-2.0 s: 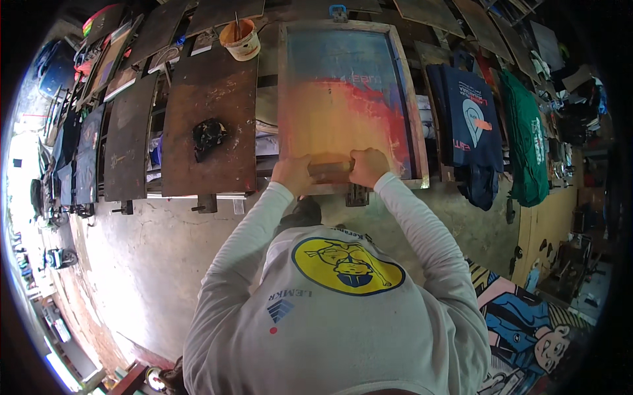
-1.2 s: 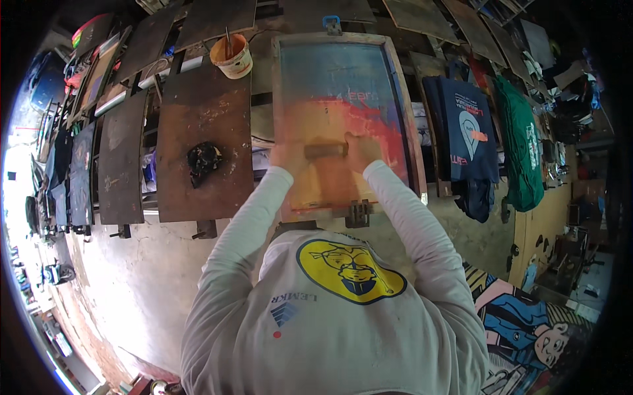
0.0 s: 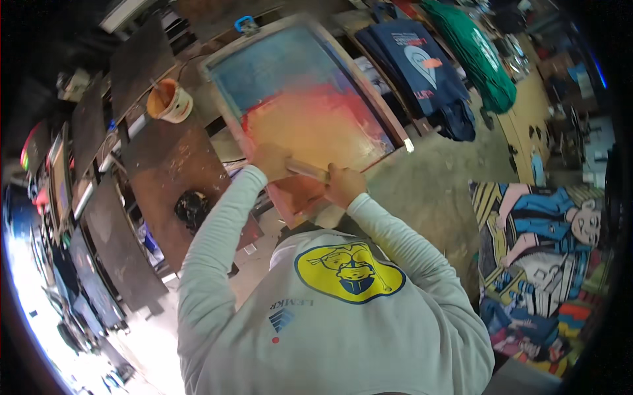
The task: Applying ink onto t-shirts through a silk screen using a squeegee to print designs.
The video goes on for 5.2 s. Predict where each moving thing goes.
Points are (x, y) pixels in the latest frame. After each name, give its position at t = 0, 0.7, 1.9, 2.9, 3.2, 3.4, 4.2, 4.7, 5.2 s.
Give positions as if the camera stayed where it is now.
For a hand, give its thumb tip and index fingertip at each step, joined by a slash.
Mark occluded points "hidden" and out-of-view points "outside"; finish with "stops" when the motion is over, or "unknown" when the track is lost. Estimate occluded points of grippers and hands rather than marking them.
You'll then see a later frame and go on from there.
wooden squeegee: (308, 170) (323, 151) (306, 160) (310, 154) (355, 124) (343, 132) (333, 126) (297, 122) (302, 164)
left hand: (296, 170)/(288, 159) (309, 146)/(311, 131) (296, 155)/(295, 140) (298, 151)/(296, 133) (342, 122)/(341, 105) (330, 128)/(331, 111) (319, 121)/(319, 108) (283, 126)/(272, 117) (297, 174)/(281, 166)
right hand: (330, 182)/(334, 173) (326, 170)/(338, 172) (315, 182)/(327, 182) (317, 171)/(328, 175) (355, 143)/(366, 149) (346, 148)/(358, 153) (336, 144)/(347, 150) (311, 135)/(322, 134) (328, 161)/(330, 154)

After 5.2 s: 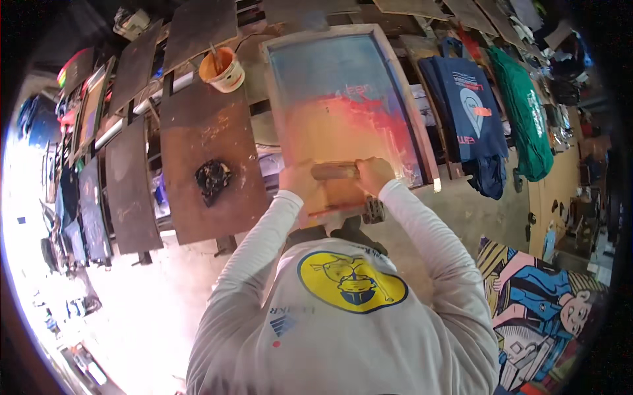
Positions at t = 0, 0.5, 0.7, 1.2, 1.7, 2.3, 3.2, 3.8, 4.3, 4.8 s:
wooden squeegee: (334, 171) (327, 149) (333, 177) (317, 118) (339, 150) (333, 148) (340, 192) (341, 197) (337, 198) (335, 195)
left hand: (326, 179)/(314, 166) (316, 160)/(301, 151) (326, 186)/(313, 176) (305, 135)/(293, 126) (329, 167)/(317, 167) (320, 164)/(309, 152) (321, 206)/(314, 185) (318, 205)/(309, 187) (296, 206)/(298, 193) (287, 175)/(288, 165)
right hand: (359, 176)/(363, 170) (347, 150)/(352, 144) (357, 176)/(359, 169) (335, 115)/(336, 111) (359, 136)/(355, 134) (353, 143)/(353, 135) (365, 195)/(362, 179) stops

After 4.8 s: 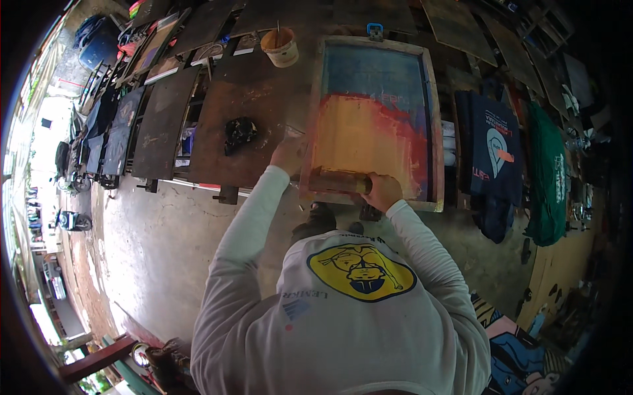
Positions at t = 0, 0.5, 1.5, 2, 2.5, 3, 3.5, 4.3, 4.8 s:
wooden squeegee: (339, 183) (339, 181) (338, 182) (341, 182) (346, 168) (347, 146) (347, 159) stops
left hand: (302, 148)/(306, 141) (304, 132)/(311, 118) (288, 131)/(292, 125) (318, 192)/(320, 175) (323, 173)/(328, 156) (333, 152)/(333, 136) (324, 162)/(331, 148) (325, 166)/(324, 153) (326, 171)/(320, 164)
right hand: (363, 192)/(369, 179) (360, 192)/(368, 180) (365, 182)/(372, 168) (360, 190)/(369, 176) (363, 176)/(369, 162) (362, 156)/(367, 137) (368, 170)/(369, 153) (373, 170)/(378, 159) (372, 167)/(374, 165)

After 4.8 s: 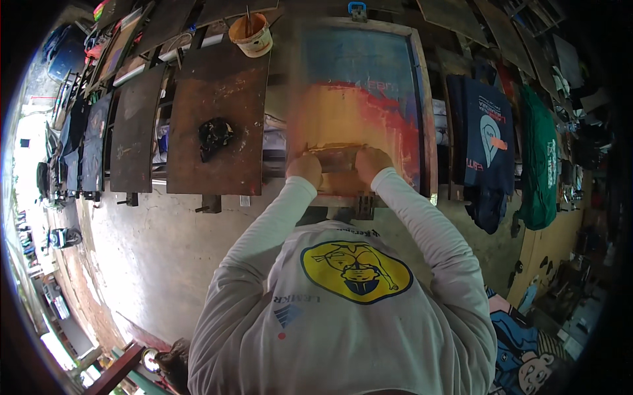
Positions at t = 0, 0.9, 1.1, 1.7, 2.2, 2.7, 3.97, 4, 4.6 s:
wooden squeegee: (336, 159) (340, 151) (339, 138) (334, 184) (333, 152) (332, 146) (341, 144) (340, 145) (332, 152)
left hand: (313, 169)/(306, 161) (315, 163)/(307, 155) (316, 144)/(310, 135) (313, 188)/(304, 182) (312, 163)/(304, 144) (311, 152)/(311, 133) (319, 154)/(325, 140) (320, 156)/(325, 142) (316, 164)/(318, 147)
right hand: (363, 162)/(364, 159) (367, 160)/(369, 155) (366, 146)/(370, 142) (359, 187)/(362, 182) (357, 165)/(362, 147) (350, 158)/(354, 135) (357, 152)/(353, 145) (356, 152)/(353, 145) (347, 158)/(346, 151)

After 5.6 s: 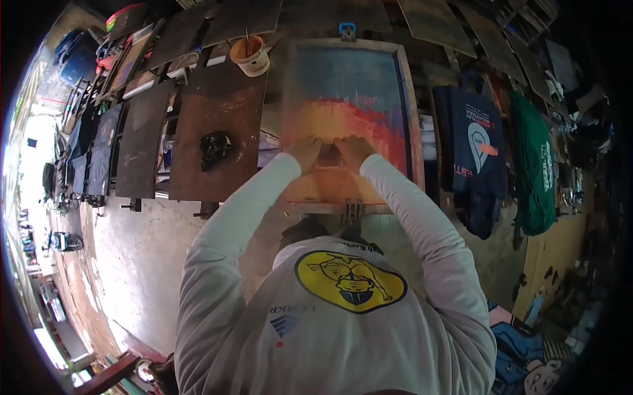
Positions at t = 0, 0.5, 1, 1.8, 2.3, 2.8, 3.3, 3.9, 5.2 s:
wooden squeegee: (329, 154) (338, 148) (343, 137) (324, 171) (326, 143) (319, 124) (333, 109) (331, 108) (325, 126)
left hand: (313, 162)/(315, 147) (324, 151)/(332, 132) (325, 134)/(334, 126) (306, 177)/(313, 164) (311, 147)/(316, 136) (307, 128)/(312, 116) (323, 110)/(324, 101) (321, 113)/(321, 101) (314, 128)/(314, 119)
right hand: (342, 161)/(339, 149) (348, 160)/(349, 140) (352, 142)/(352, 133) (338, 176)/(336, 166) (340, 145)/(339, 140) (340, 132)/(337, 124) (342, 116)/(345, 109) (332, 114)/(338, 110) (336, 131)/(336, 124)

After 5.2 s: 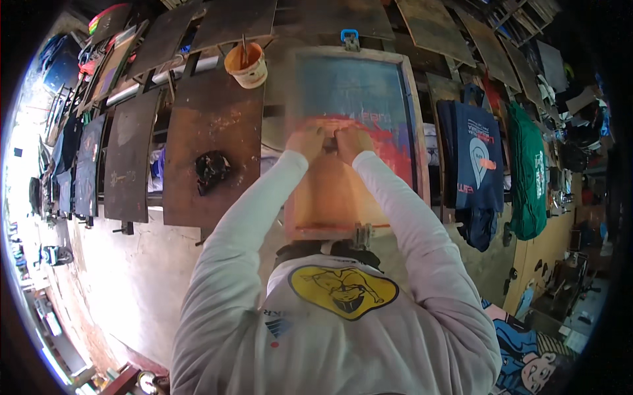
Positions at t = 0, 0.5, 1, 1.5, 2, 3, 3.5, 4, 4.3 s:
wooden squeegee: (329, 144) (332, 147) (339, 200) (338, 122) (334, 179) (330, 152) (328, 112) (339, 169) (329, 121)
left hand: (318, 147)/(317, 137) (326, 153)/(324, 139) (335, 202)/(332, 189) (331, 129)/(327, 118) (326, 175)/(330, 165) (322, 152)/(323, 141) (321, 119)/(320, 109) (330, 171)/(332, 162) (322, 123)/(325, 115)
right hand: (340, 150)/(341, 142) (340, 144)/(340, 140) (347, 199)/(349, 190) (342, 129)/(346, 123) (346, 180)/(345, 172) (339, 153)/(342, 149) (333, 118)/(338, 114) (346, 169)/(349, 170) (339, 122)/(343, 123)

